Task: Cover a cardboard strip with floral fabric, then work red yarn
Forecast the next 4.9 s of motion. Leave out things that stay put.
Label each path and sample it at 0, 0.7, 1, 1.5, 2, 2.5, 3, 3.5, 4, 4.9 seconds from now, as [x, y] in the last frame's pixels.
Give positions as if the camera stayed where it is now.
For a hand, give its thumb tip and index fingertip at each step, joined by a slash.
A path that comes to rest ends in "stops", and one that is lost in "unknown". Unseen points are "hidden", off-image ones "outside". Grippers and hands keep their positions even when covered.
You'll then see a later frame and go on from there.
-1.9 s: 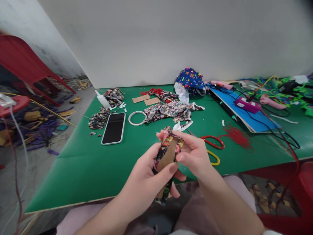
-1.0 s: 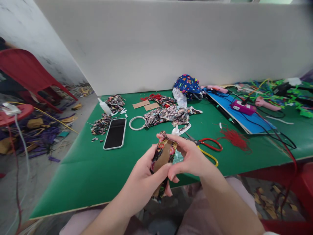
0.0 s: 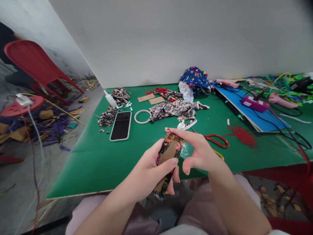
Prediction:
floral fabric-covered cardboard strip: [166, 163] [170, 161] [175, 166] [172, 165] [170, 165] [169, 163] [165, 158] [163, 155] stops
left hand: [179, 157]/[177, 142] [179, 163]/[181, 148] [182, 171]/[185, 166] [180, 169]/[183, 164] [178, 168]/[181, 166] [178, 165]/[179, 165] [175, 160]/[176, 152] [173, 155]/[174, 148] [171, 153]/[172, 147] [172, 154]/[171, 150]
right hand: [181, 177]/[166, 129] [223, 137]/[174, 139] [179, 131]/[181, 149] [176, 136]/[184, 151] [176, 136]/[183, 151] [176, 135]/[181, 146] [175, 135]/[180, 149] [178, 132]/[178, 145] [175, 136]/[177, 148] [169, 140]/[177, 149]

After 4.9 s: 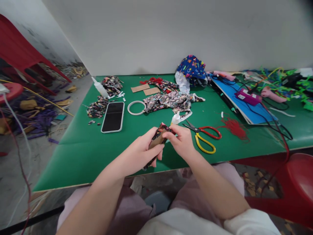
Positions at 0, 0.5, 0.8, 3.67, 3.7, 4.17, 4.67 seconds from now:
floral fabric-covered cardboard strip: [156, 144] [156, 145] [158, 146] [152, 142] [152, 142] [160, 144] [164, 146]
scissors with red and yellow handles: [196, 131] [196, 131] [196, 131] hidden hidden [172, 142] [175, 141]
left hand: [165, 145]/[165, 141] [166, 147]/[166, 141] [166, 148]/[167, 146] [150, 130]/[147, 129] [150, 131]/[146, 130] [161, 135]/[155, 133] [164, 136]/[158, 135]
right hand: [163, 131]/[170, 140] [164, 129]/[170, 140] [167, 125]/[170, 139] unknown

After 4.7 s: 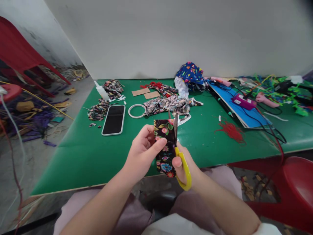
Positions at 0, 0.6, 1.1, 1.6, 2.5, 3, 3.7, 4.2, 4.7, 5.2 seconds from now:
floral fabric-covered cardboard strip: [165, 148] [164, 146] [163, 145] [160, 145] [127, 117] [116, 121] [140, 138] [148, 137] stops
scissors with red and yellow handles: [176, 144] [174, 142] [174, 142] [177, 143] [204, 131] [200, 133] [196, 132] stops
left hand: [166, 138]/[160, 137] [165, 137]/[159, 136] [164, 137]/[158, 135] [161, 137]/[156, 135] [136, 120]/[132, 117] [119, 125]/[115, 121] [142, 130]/[150, 124] [119, 123]/[114, 114] [118, 119]/[110, 111] [120, 121]/[113, 114]
right hand: [162, 159]/[160, 149] [165, 155]/[158, 153] [167, 157]/[161, 156] [174, 161]/[167, 152] [205, 137]/[208, 135] [204, 138]/[208, 135] [138, 144]/[139, 146] [145, 140]/[145, 141] stops

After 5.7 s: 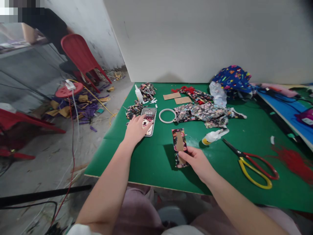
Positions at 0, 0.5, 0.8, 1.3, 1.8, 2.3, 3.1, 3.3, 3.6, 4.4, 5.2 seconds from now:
floral fabric-covered cardboard strip: [180, 148] [180, 148] [179, 149] [177, 150] [177, 151] stops
left hand: [150, 123]/[145, 115] [150, 123]/[145, 115] [156, 127]/[161, 126] [168, 134]/[171, 134] [169, 135]/[171, 136] [171, 137]/[172, 137] [164, 134]/[169, 139] [165, 133]/[169, 139] [167, 134]/[169, 140] [168, 137]/[169, 136] [170, 136]/[170, 137]
right hand: [178, 152]/[174, 151] [178, 152]/[174, 151] [178, 153]/[174, 152] [175, 155]/[174, 157] [175, 156]/[174, 157] [175, 156]/[174, 157] [174, 158]/[171, 159] stops

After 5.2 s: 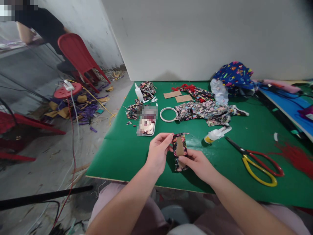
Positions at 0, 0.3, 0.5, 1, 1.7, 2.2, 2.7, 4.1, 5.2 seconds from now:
floral fabric-covered cardboard strip: [180, 152] [180, 155] [179, 156] [179, 157] [183, 151] [182, 148] [183, 149] [181, 148] [219, 151]
left hand: [173, 135]/[172, 136] [173, 135]/[174, 134] [170, 133]/[179, 132] [172, 136]/[179, 135] [173, 135]/[174, 133] [171, 135]/[171, 135] [170, 134]/[171, 132] [158, 129]/[158, 122] [184, 136]/[192, 137]
right hand: [178, 157]/[176, 159] [178, 159]/[178, 161] [178, 161]/[178, 163] [178, 164]/[178, 166] [178, 157]/[178, 145] [182, 150]/[179, 150] [184, 148]/[183, 151] [184, 149]/[183, 152] [220, 148]/[221, 150]

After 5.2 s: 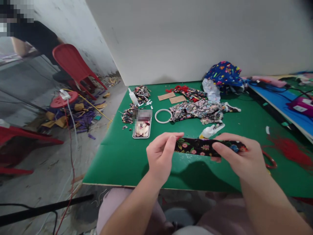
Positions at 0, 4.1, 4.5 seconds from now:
floral fabric-covered cardboard strip: [208, 148] [127, 133] [128, 142]
scissors with red and yellow handles: [265, 157] hidden [220, 115]
left hand: [174, 135]/[182, 136] [125, 114]/[131, 112] [124, 116]/[133, 119]

